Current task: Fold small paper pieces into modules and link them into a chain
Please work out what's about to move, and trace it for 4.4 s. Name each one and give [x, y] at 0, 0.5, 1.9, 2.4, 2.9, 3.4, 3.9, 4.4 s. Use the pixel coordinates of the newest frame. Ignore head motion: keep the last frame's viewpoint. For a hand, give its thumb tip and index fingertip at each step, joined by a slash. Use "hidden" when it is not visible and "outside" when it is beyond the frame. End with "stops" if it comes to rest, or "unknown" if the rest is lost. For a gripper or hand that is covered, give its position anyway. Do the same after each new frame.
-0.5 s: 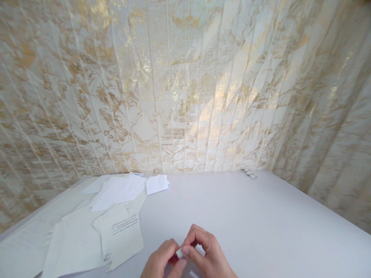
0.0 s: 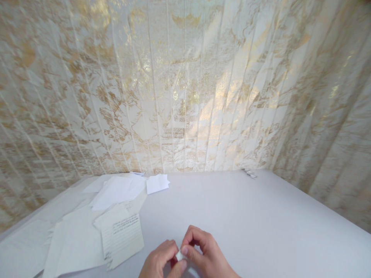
right hand: [180, 247]/[186, 255] [183, 240]/[184, 243] [183, 244]/[188, 243] [186, 245]/[190, 249] [184, 253]/[179, 251] [179, 253]/[185, 254] [180, 250]/[185, 249] [186, 245]/[182, 252]

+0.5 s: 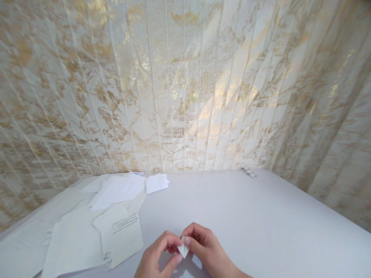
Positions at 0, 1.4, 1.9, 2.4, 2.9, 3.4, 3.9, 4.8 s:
small folded paper piece: [183, 249] [183, 250] [185, 250] [180, 248] [179, 258] [180, 253] [180, 248] [179, 251]
right hand: [183, 239]/[183, 243] [182, 243]/[188, 242] [185, 244]/[189, 248] [184, 252]/[178, 250] [179, 252]/[185, 253] [180, 249]/[185, 249] [185, 244]/[181, 251] [186, 249]/[184, 253]

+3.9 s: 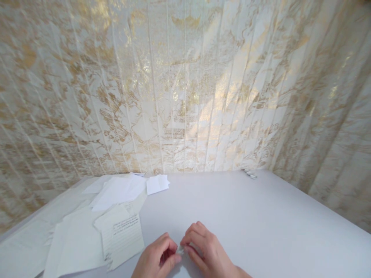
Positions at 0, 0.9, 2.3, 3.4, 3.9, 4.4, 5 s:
left hand: [178, 255]/[172, 262] [177, 248]/[174, 257] [177, 246]/[175, 258] [169, 253]/[176, 244] [170, 258]/[177, 245] unknown
right hand: [186, 245]/[182, 252] [187, 251]/[185, 254] [181, 248]/[185, 253] [188, 252]/[180, 243] [190, 244]/[181, 240] [189, 249]/[180, 244] [191, 251]/[179, 238]

